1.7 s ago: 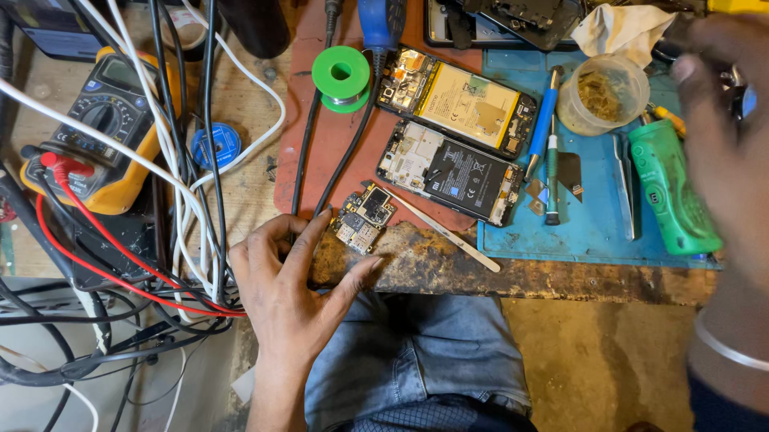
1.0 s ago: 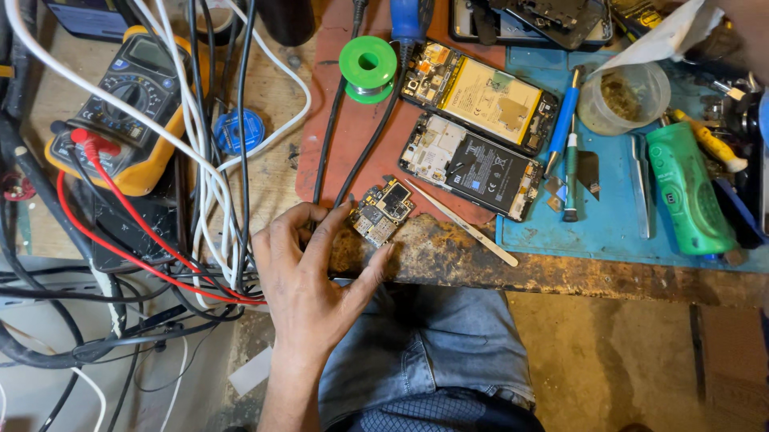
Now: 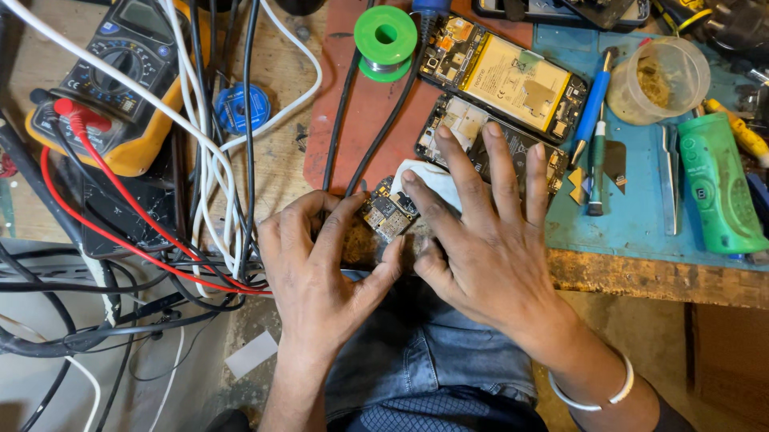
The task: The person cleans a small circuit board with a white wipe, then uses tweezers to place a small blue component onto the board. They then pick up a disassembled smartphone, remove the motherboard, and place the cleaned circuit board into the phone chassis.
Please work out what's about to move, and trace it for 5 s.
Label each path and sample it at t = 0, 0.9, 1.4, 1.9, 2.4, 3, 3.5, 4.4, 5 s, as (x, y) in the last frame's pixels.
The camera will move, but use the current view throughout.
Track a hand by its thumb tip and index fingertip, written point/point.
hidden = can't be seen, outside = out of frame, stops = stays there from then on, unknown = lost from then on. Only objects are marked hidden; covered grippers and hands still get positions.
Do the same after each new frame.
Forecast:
left hand: (396, 247)/(356, 195) (396, 245)/(356, 196) (397, 247)/(355, 197) (396, 247)/(356, 195) (396, 246)/(354, 195) (397, 246)/(355, 196) (397, 245)/(358, 197) (396, 243)/(354, 193) (339, 230)/(326, 238)
right hand: (427, 247)/(410, 180) (424, 249)/(415, 187) (419, 267)/(400, 193) (426, 266)/(403, 202) (425, 255)/(398, 195) (425, 246)/(403, 180) (430, 248)/(425, 169) (402, 244)/(393, 169) (421, 235)/(408, 154)

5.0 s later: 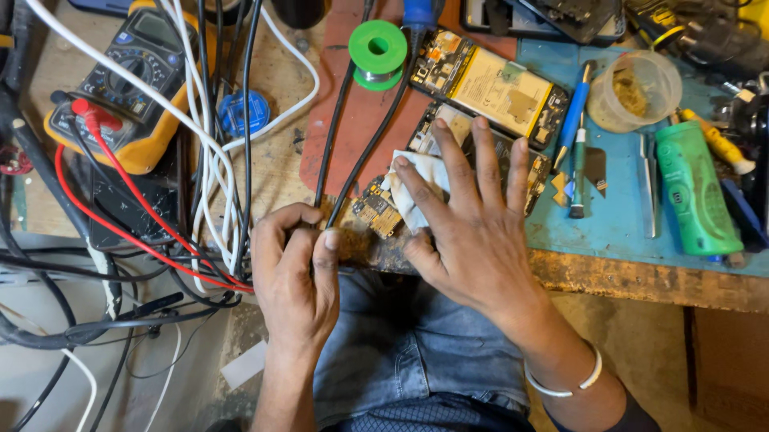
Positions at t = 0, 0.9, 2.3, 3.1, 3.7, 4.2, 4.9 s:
white wipe: (417, 186) (424, 191) (486, 253) (405, 209) (422, 196) (423, 197) (410, 189)
left hand: (333, 230)/(321, 239) (392, 243)/(340, 196) (383, 245)/(336, 190) (384, 247)/(343, 192) (392, 239)/(351, 179) stops
right hand: (413, 237)/(399, 159) (417, 242)/(405, 167) (476, 228)/(499, 235) (416, 232)/(389, 206) (427, 224)/(402, 196) (423, 224)/(403, 200) (410, 223)/(390, 186)

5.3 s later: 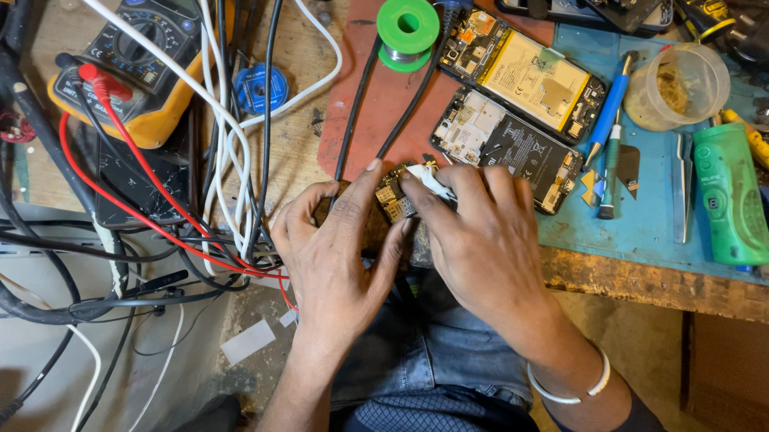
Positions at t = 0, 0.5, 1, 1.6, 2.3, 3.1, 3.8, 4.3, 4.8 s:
small circuit board: (404, 192) (406, 193) (412, 194) (411, 194) (411, 193) (408, 194) (408, 192) (398, 199) (433, 242)
white wipe: (430, 181) (442, 190) (469, 207) (437, 213) (421, 232) (429, 197) (425, 193) (481, 171) (467, 185)
left hand: (404, 228)/(374, 164) (407, 228)/(376, 166) (411, 231)/(379, 171) (410, 233)/(378, 171) (407, 232)/(376, 169) (413, 237)/(377, 171) (410, 235)/(378, 173) (399, 244)/(343, 184) (403, 292)/(349, 215)
right hand: (426, 222)/(407, 181) (420, 256)/(422, 188) (462, 212)/(462, 186) (438, 239)/(424, 206) (436, 236)/(424, 203) (442, 211)/(433, 187) (446, 211)/(445, 197) (478, 205)/(499, 171) (439, 279)/(477, 200)

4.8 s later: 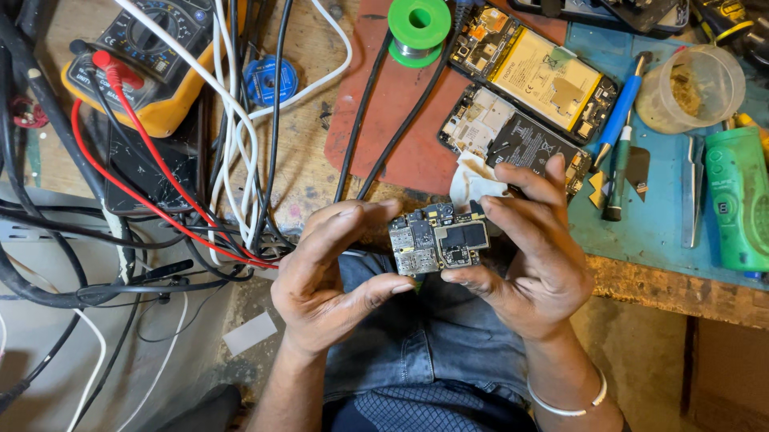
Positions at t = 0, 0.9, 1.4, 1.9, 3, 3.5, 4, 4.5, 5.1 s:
small circuit board: (437, 239) (432, 234) (430, 235) (405, 217) (413, 217) (419, 220) (388, 203) (430, 175) (444, 187)
white wipe: (473, 182) (472, 180) (471, 181) (464, 183) (728, 143) stops
copper-colored metal shield with blue pad: (597, 188) (597, 188) (597, 188) (597, 188) (602, 187) (602, 188) (610, 190) (599, 197) (557, 195)
left hand: (406, 288)/(354, 209) (416, 282)/(391, 196) (415, 281)/(389, 198) (401, 259)/(361, 186) (413, 259)/(371, 189) (415, 262)/(374, 190) (383, 241)/(348, 176) (420, 211)/(393, 142) (434, 220)/(411, 152)
right hand: (443, 276)/(483, 197) (440, 274)/(476, 204) (439, 274)/(475, 204) (477, 227)/(491, 205) (609, 207)/(630, 190) (592, 205)/(614, 199) (590, 204)/(625, 188) (591, 214)/(611, 174) (609, 187)/(583, 173)

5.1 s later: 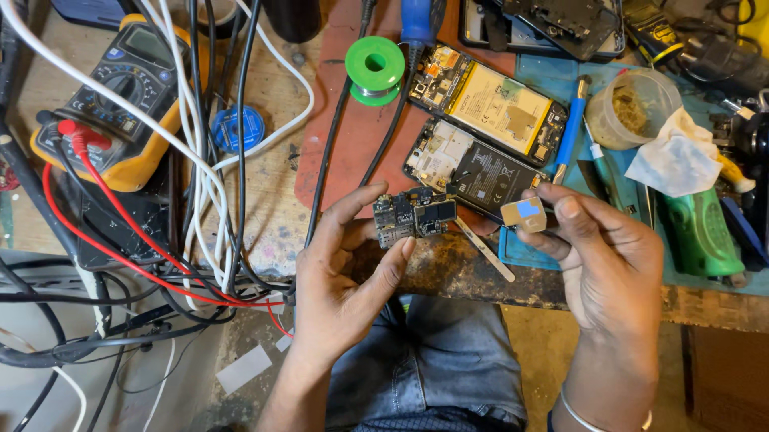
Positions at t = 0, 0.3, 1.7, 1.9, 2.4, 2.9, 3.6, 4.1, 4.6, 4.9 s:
small circuit board: (413, 216) (414, 216) (402, 207) (403, 210) (394, 211) (389, 212) (392, 215) (392, 214) (391, 207) (388, 191)
copper-colored metal shield with blue pad: (524, 215) (502, 207) (512, 196) stops
curved steel tweezers: (646, 204) (646, 204) (644, 210) (677, 227) (657, 257) (598, 236) (568, 209) (568, 206) (581, 212) (581, 207)
left hand: (407, 249)/(379, 185) (407, 249)/(380, 187) (406, 245)/(368, 174) (409, 248)/(370, 179) (402, 248)/(363, 183) (399, 250)/(360, 186) (401, 253)/(361, 188) (400, 251)/(362, 189) (403, 244)/(360, 190) (397, 228)/(354, 177)
right hand: (571, 204)/(548, 191) (531, 224)/(545, 186) (642, 229)/(671, 214) (686, 252)/(704, 237) (621, 248)/(640, 240) (550, 225)/(571, 212) (520, 210)/(538, 190) (524, 204)/(536, 188) (533, 207)/(550, 194) (535, 195)/(554, 185)

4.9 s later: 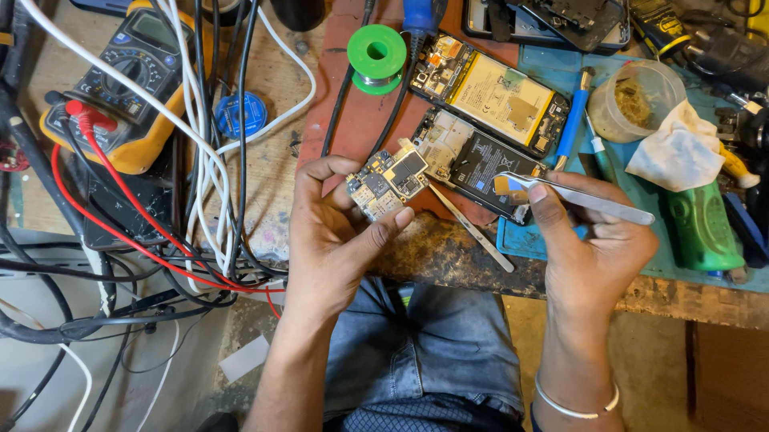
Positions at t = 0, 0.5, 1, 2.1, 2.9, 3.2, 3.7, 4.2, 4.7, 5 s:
small circuit board: (388, 180) (390, 191) (360, 195) (381, 192) stops
curved steel tweezers: (580, 199) (564, 203) (561, 204) (563, 201) (567, 202) (547, 241) (540, 236) (520, 227) (477, 225) (490, 223)
small blue component: (479, 185) (479, 185) (479, 185) (479, 185) (479, 185) (479, 185) (474, 190) (444, 185) (407, 192) (407, 193)
left hand: (396, 216)/(354, 166) (389, 213)/(354, 180) (359, 226)/(342, 174) (400, 218)/(353, 175) (363, 242)/(336, 225) (364, 235)/(338, 218) (364, 235)/(338, 218) (365, 232)/(337, 216) (370, 232)/(342, 216) (372, 232)/(345, 217)
right hand: (535, 187)/(554, 178) (524, 190)/(540, 178) (519, 194)/(533, 182) (524, 192)/(541, 181) (526, 196)/(542, 185) (515, 229)/(539, 216) (509, 227)/(532, 212) (487, 220)/(509, 200) (449, 218)/(462, 200) (461, 218)/(475, 196)

